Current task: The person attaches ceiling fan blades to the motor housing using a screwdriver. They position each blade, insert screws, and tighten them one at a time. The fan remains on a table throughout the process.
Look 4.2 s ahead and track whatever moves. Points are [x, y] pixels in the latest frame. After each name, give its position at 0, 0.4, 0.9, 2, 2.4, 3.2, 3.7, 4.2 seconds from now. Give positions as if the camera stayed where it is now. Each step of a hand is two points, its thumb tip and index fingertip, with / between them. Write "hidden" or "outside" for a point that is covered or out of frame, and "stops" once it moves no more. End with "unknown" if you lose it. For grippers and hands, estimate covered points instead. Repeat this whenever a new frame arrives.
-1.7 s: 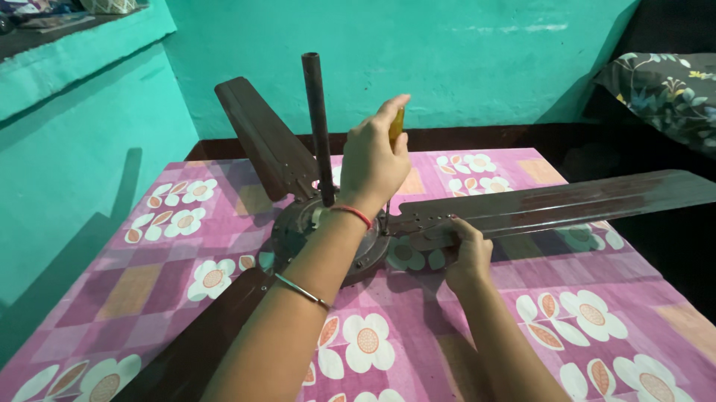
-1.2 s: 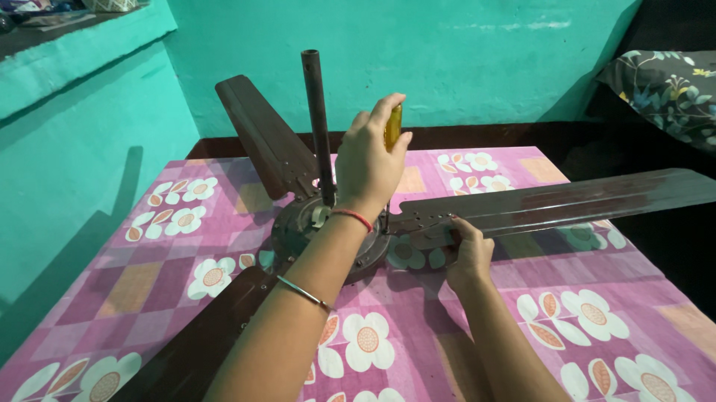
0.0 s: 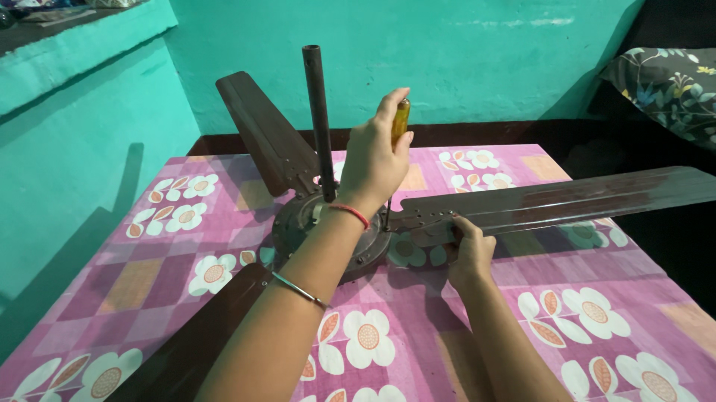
left hand: [412, 132]/[405, 85] [409, 134]/[412, 88] [404, 138]/[401, 88] [402, 148]/[400, 88] [417, 146]/[415, 92] [396, 149]/[396, 85] [398, 142]/[383, 79] [394, 141]/[380, 78]
right hand: [457, 216]/[455, 218] [457, 216]/[456, 219] [487, 205]/[566, 209] [431, 216]/[485, 192] [455, 217]/[542, 220] [445, 220]/[444, 219] [446, 221]/[449, 221] [443, 219]/[450, 218]

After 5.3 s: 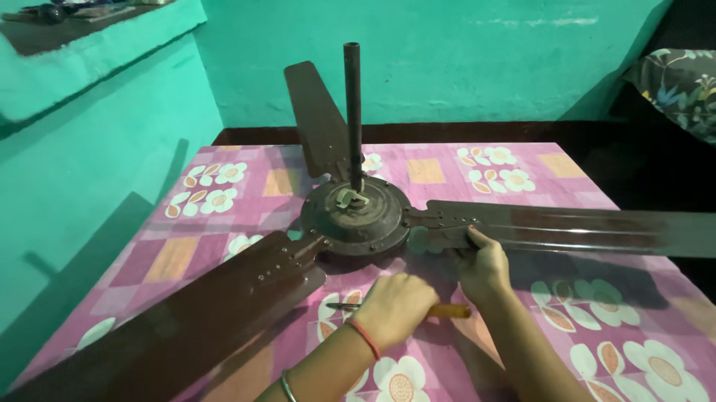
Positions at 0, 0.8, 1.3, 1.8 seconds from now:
yellow-handled screwdriver: [405, 309] [392, 324] stops
left hand: [431, 319]/[425, 312] [341, 280]/[307, 235] [330, 140]/[326, 217] [340, 145]/[334, 217]
right hand: [474, 230]/[464, 226] [431, 256]/[453, 233] [398, 143]/[424, 199] [390, 135]/[417, 191]

